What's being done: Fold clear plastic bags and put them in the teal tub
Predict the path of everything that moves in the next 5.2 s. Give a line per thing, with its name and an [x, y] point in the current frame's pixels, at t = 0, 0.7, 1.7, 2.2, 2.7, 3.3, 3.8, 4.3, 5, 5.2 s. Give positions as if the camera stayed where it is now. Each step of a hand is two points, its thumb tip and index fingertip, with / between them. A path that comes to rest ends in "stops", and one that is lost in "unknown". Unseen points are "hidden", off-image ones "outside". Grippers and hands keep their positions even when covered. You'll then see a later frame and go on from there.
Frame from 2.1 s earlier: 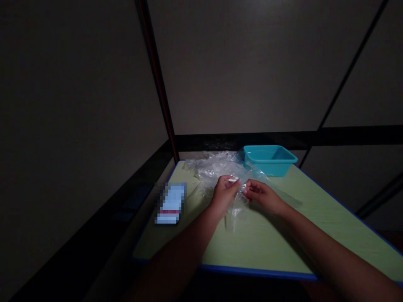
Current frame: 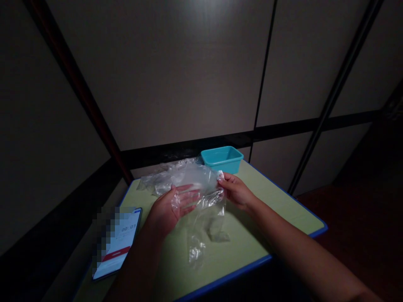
clear plastic bag: [201, 211] [201, 212] [210, 210] [207, 193] [198, 211] [196, 229] [206, 232] [212, 236] [209, 235] [209, 237]
left hand: [178, 185]/[190, 186] [188, 190]/[183, 195] [204, 204]/[198, 202] [192, 191]/[187, 196] unknown
right hand: [218, 182]/[218, 182] [217, 180]/[221, 181] [216, 180]/[219, 185] [224, 170]/[225, 175] [216, 174]/[219, 181] [218, 193]/[220, 198] [218, 200]/[220, 196] [238, 216]/[238, 209] [227, 214]/[226, 194] [229, 216]/[225, 199]

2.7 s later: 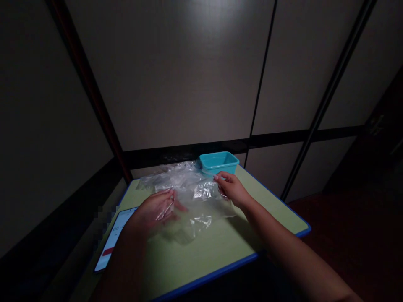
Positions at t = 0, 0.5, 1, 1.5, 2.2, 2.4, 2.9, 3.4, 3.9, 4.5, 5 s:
clear plastic bag: [196, 210] [193, 228] [203, 231] [208, 234] [205, 233] [205, 235] [198, 236] [200, 237] stops
right hand: [214, 176]/[217, 183] [215, 195]/[216, 199] [215, 201]/[217, 198] [233, 216]/[232, 210] [222, 214]/[223, 196] [225, 215]/[221, 200] [213, 238]/[212, 210] [215, 245]/[211, 213] [217, 237]/[217, 206] [217, 229]/[219, 205] [216, 235]/[218, 206]

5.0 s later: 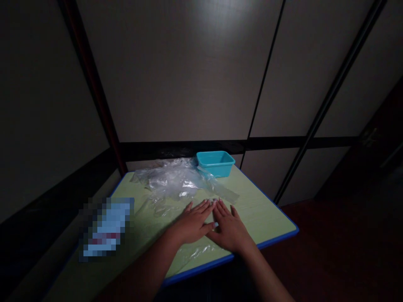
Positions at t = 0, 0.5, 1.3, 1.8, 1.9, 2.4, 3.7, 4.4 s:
clear plastic bag: [192, 231] [190, 233] [191, 225] [190, 227] [191, 227] [192, 226] [196, 224] [186, 223]
left hand: [215, 224]/[217, 204] [203, 216]/[201, 198] [207, 221]/[211, 202] [214, 230]/[217, 209] [212, 228]/[215, 208] [202, 216]/[199, 199] [197, 211]/[191, 193] [219, 237]/[212, 206]
right hand: [206, 230]/[211, 203] [203, 230]/[211, 202] [205, 230]/[214, 200] [206, 236]/[212, 202] [206, 236]/[213, 202] [205, 231]/[210, 202] [218, 218]/[220, 195] [214, 230]/[217, 200]

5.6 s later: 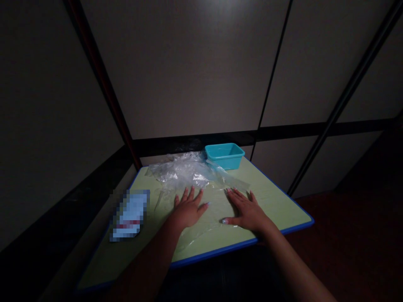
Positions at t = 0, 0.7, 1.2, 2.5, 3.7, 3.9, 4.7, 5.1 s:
left hand: [209, 205]/[203, 191] [217, 204]/[206, 191] [254, 237]/[240, 208] [198, 234]/[192, 215] [209, 214]/[209, 196] [204, 211]/[203, 194] [198, 200]/[199, 185] [198, 215]/[197, 194]
right hand: [224, 223]/[226, 191] [232, 200]/[228, 187] [238, 193]/[232, 184] [229, 202]/[225, 192] [226, 228]/[224, 192] unknown

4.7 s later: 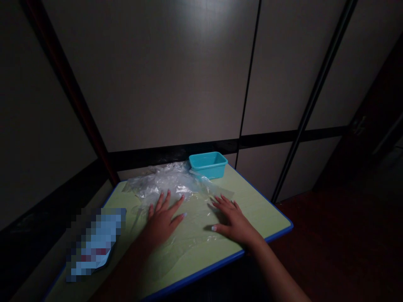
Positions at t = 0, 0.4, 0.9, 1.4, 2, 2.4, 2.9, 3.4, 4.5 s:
left hand: [181, 215]/[182, 198] [181, 232]/[180, 208] [178, 236]/[176, 206] [176, 232]/[175, 205] [175, 234]/[171, 206] [179, 218]/[179, 206] [177, 217]/[177, 211] [174, 212]/[175, 207] [172, 211]/[175, 209]
right hand: [211, 229]/[212, 203] [213, 227]/[212, 206] [215, 223]/[213, 206] [217, 216]/[215, 205] [212, 229]/[212, 207] [214, 223]/[213, 205] [214, 223]/[213, 207] [225, 204]/[222, 202] [232, 197]/[233, 205]

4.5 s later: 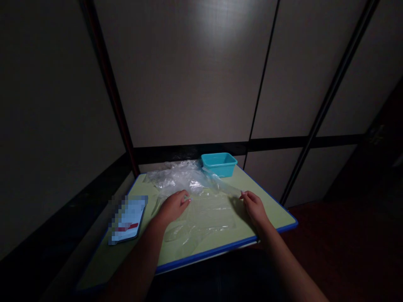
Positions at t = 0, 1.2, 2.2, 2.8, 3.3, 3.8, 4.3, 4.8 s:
clear plastic bag: [199, 216] [201, 218] [199, 220] [207, 214] [203, 208] stops
left hand: [188, 200]/[189, 199] [189, 201]/[193, 200] [185, 258]/[185, 251] [192, 214]/[188, 218] [192, 207]/[190, 210] [189, 206]/[186, 210] [188, 208]/[186, 211] [190, 211]/[186, 214]
right hand: [241, 191]/[242, 199] [240, 192]/[239, 200] [238, 194]/[237, 202] [234, 196]/[236, 204] [225, 220]/[226, 213] [224, 226]/[229, 221] stops

